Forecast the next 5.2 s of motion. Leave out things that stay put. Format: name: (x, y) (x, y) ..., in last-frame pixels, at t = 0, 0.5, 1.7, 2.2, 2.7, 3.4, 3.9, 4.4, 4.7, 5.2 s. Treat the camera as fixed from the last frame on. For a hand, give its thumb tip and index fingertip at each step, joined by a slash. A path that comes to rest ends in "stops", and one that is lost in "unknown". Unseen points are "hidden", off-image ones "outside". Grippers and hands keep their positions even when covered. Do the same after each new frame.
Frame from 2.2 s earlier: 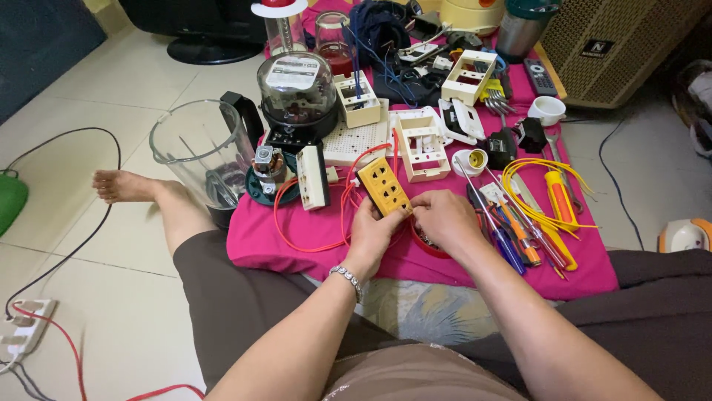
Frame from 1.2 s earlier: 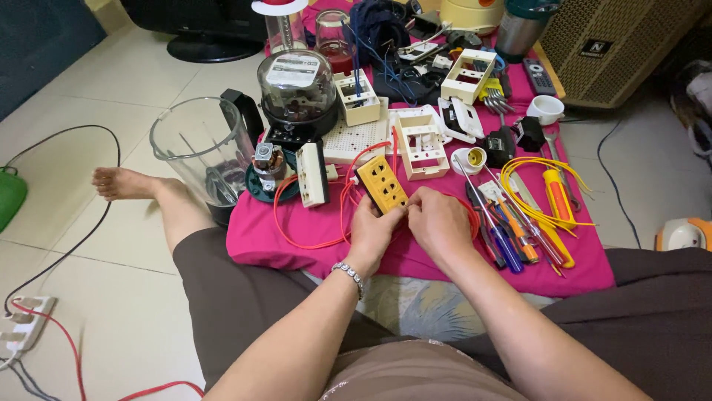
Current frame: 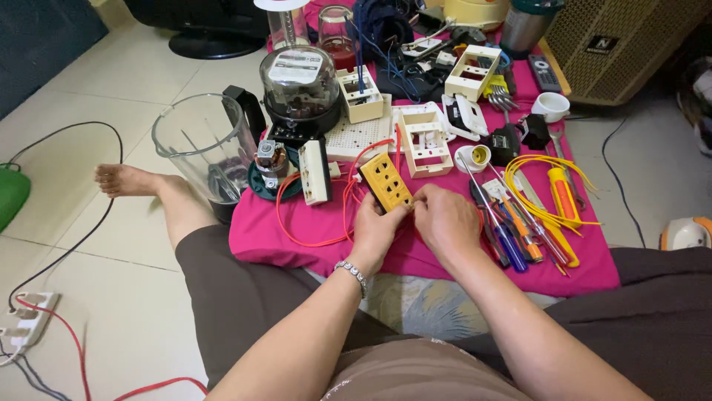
left hand: (412, 209)/(395, 197) (411, 209)/(393, 195) (410, 208)/(393, 196) (396, 195)/(385, 190) (387, 190)/(385, 190) (401, 198)/(389, 191) (403, 200)/(390, 193) stops

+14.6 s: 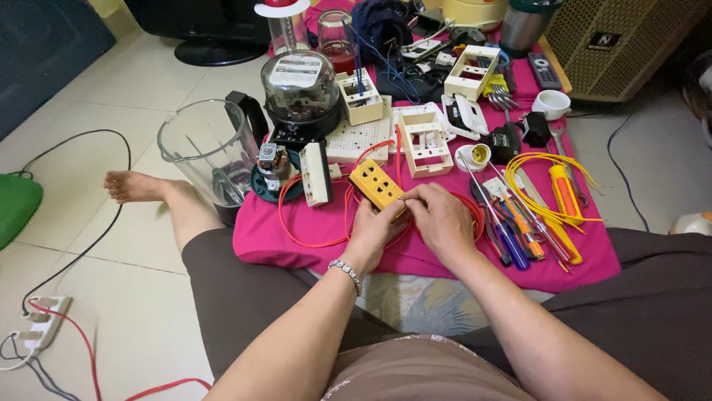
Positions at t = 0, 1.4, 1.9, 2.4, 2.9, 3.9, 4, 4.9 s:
yellow power socket block: (378, 187) (379, 186) (383, 185) (384, 186) (385, 187) (403, 184) (402, 181) (396, 187)
left hand: (400, 201)/(384, 197) (403, 204)/(388, 196) (402, 209)/(390, 196) (402, 208)/(391, 197) (405, 211)/(393, 196) (399, 203)/(387, 175) (391, 187)/(374, 167) (400, 208)/(378, 179)
right hand: (410, 206)/(406, 201) (411, 205)/(406, 202) (417, 207)/(413, 205) (417, 205)/(413, 206) (415, 205)/(411, 204) (398, 179)/(408, 190) (406, 173)/(421, 192) (401, 205)/(400, 199)

